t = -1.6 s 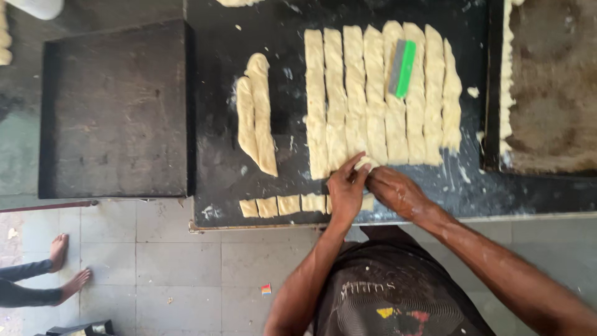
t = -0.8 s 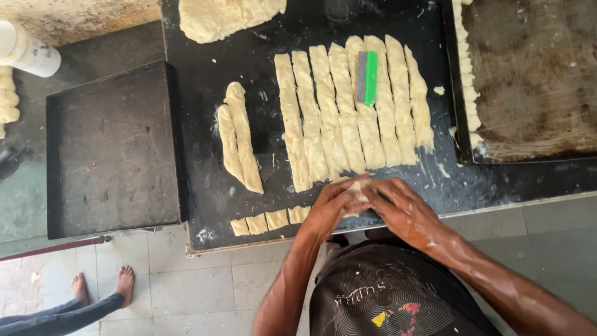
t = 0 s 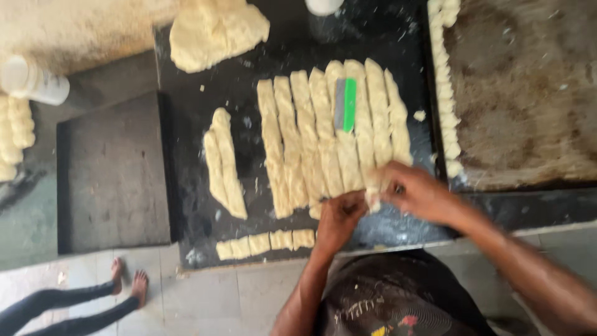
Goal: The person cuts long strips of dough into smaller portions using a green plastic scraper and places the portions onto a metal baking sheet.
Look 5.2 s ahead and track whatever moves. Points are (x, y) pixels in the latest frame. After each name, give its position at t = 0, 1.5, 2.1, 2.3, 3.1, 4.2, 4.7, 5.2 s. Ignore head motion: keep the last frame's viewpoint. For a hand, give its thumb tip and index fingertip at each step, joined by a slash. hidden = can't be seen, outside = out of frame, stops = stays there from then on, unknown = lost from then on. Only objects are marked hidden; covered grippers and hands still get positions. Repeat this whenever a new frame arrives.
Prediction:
small dough piece: (372, 194) (453, 24) stops
small dough piece: hidden (292, 203) (296, 219) (320, 227) (315, 231) (490, 91) (463, 43) (452, 40)
small dough piece: (303, 238) (303, 238) (303, 238) (303, 238) (303, 238) (303, 238) (303, 238) (287, 218)
left hand: (363, 196)/(362, 187) (286, 213)/(284, 198) (294, 224)/(294, 211) (315, 228)/(317, 215) (317, 243)/(316, 223) (401, 145)/(411, 125) (302, 252)/(295, 239) (284, 226)/(283, 212)
right hand: (380, 191)/(374, 168) (393, 126)/(391, 113) (348, 210)/(343, 203) (343, 234)/(336, 223) (333, 236)/(324, 219) (498, 93)/(492, 83) (463, 62)/(484, 13) (375, 190)/(369, 175)

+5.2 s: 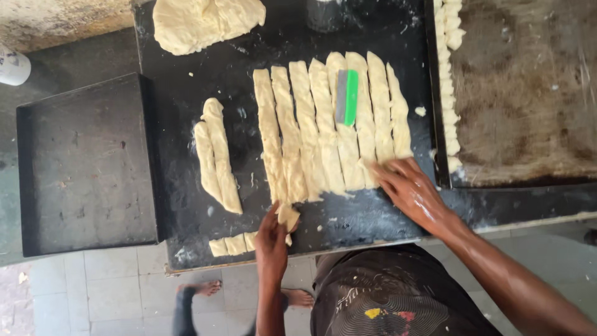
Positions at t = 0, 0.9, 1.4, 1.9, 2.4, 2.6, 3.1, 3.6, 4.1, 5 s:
small dough piece: (288, 216) (297, 238) (300, 224) (340, 209) (346, 213) (365, 205) (445, 133) (446, 52) stops
small dough piece: (281, 232) (281, 232) (281, 232) (281, 232) (281, 232) (281, 232) (281, 232) (281, 232) (269, 232) (304, 244)
left hand: (284, 225)/(282, 210) (298, 237)/(298, 226) (302, 221)/(301, 211) (343, 221)/(335, 187) (348, 224)/(350, 205) (363, 206)/(364, 187) (406, 159)/(420, 134) (259, 229)/(256, 218) (267, 236)/(262, 226) (307, 242)/(311, 234)
right hand: (380, 183)/(374, 168) (403, 95)/(397, 86) (401, 95)/(396, 85) (344, 212)/(342, 193) (360, 219)/(356, 205) (375, 210)/(371, 198) (451, 136)/(444, 123) (452, 84)/(468, 47) unknown

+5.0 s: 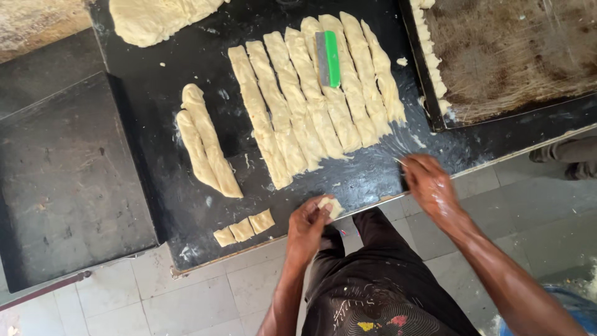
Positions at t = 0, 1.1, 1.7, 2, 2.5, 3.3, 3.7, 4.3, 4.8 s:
small dough piece: (329, 206) (356, 196) (401, 137) (472, 49) (443, 6) (435, 15) stops
small dough piece: (261, 221) (261, 221) (261, 221) (261, 221) (261, 221) (265, 205) (332, 212) (342, 209) (341, 201)
left hand: (331, 206)/(332, 198) (357, 204)/(356, 185) (389, 149)/(391, 138) (419, 99)/(430, 68) (265, 211)/(256, 198) (264, 216)/(259, 197) (330, 211)/(334, 203) (340, 216)/(341, 187) (343, 210)/(340, 189)
right hand: (408, 170)/(403, 159) (366, 202)/(361, 196) (413, 157)/(402, 141) (474, 59)/(465, 48) (441, 34)/outside (374, 155)/(374, 146) (373, 156)/(368, 147) (345, 212)/(340, 202) (356, 204)/(347, 190)

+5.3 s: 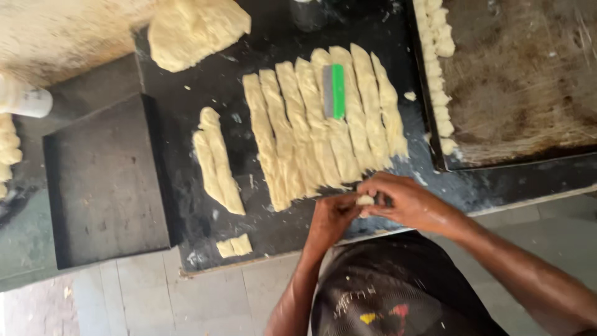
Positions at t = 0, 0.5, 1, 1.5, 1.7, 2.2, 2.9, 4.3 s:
small dough piece: (365, 200) (443, 122) (436, 74) stops
small dough piece: (241, 245) (241, 245) (241, 245) (225, 242) (219, 234) (324, 245) (336, 241) (439, 92)
left hand: (361, 205)/(362, 189) (387, 140)/(396, 114) (234, 236)/(228, 228) (225, 244)/(223, 236) (216, 244)/(215, 233) (316, 258)/(321, 242) (327, 247)/(335, 230) (269, 210)/(269, 201)
right hand: (368, 210)/(361, 183) (461, 117)/(449, 109) (442, 92)/(470, 38) unknown

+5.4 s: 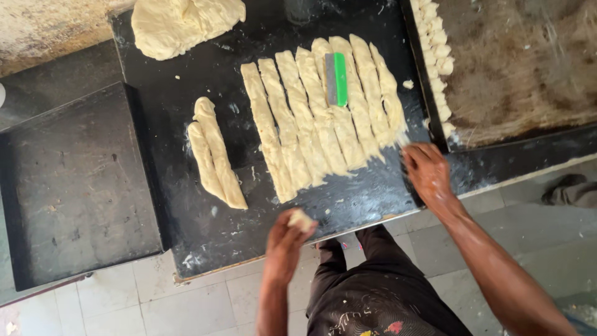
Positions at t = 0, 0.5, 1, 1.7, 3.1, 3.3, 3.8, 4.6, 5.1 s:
long dough strip: (268, 134) (268, 134) (268, 134) (268, 134) (269, 155) (281, 178) (351, 222) (364, 223) (339, 231)
small dough piece: (301, 220) (358, 217) (365, 207) (452, 108) (443, 96) stops
left hand: (297, 227)/(297, 212) (353, 230)/(354, 200) (360, 217)/(365, 202) (441, 133)/(435, 107) (235, 233)/(224, 216) (286, 197)/(244, 162) (298, 259)/(255, 221) (333, 235)/(331, 218) (280, 253)/(275, 241)
right hand: (408, 158)/(406, 150) (362, 219)/(360, 205) (373, 215)/(367, 195) (456, 113)/(456, 104) (251, 137)/(260, 123) (298, 190)/(291, 155) (444, 205)/(422, 194) (411, 242)/(426, 183) (310, 286)/(323, 228)

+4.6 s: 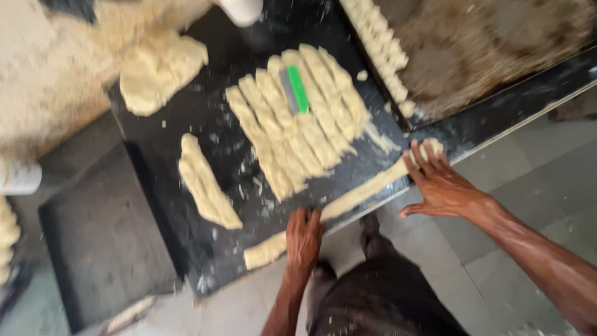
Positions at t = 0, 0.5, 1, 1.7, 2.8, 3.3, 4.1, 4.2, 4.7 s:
green plastic scraper: (295, 90) (295, 90) (295, 90) (298, 87) (228, 229) (276, 204) (343, 170) (358, 161) (383, 145)
long dough strip: (350, 200) (325, 214) (309, 217) (323, 213) (330, 208) stops
small dough piece: hidden hidden hidden hidden (210, 260) (216, 270) (247, 257) (254, 250) (276, 234)
left hand: (324, 218)/(319, 202) (277, 243)/(271, 233) (237, 263)/(231, 241) (238, 276)/(230, 259) (212, 265)/(205, 254) (220, 276)/(213, 261) (248, 262)/(246, 243) (253, 256)/(253, 238) (282, 239)/(279, 223)
right hand: (400, 211)/(404, 148) (304, 269)/(306, 210) (246, 298)/(246, 241) (285, 89)/(304, 59) (234, 234)/(226, 219) (274, 210)/(268, 194) (343, 176)/(344, 157) (352, 171)/(354, 152) (378, 155)/(384, 132)

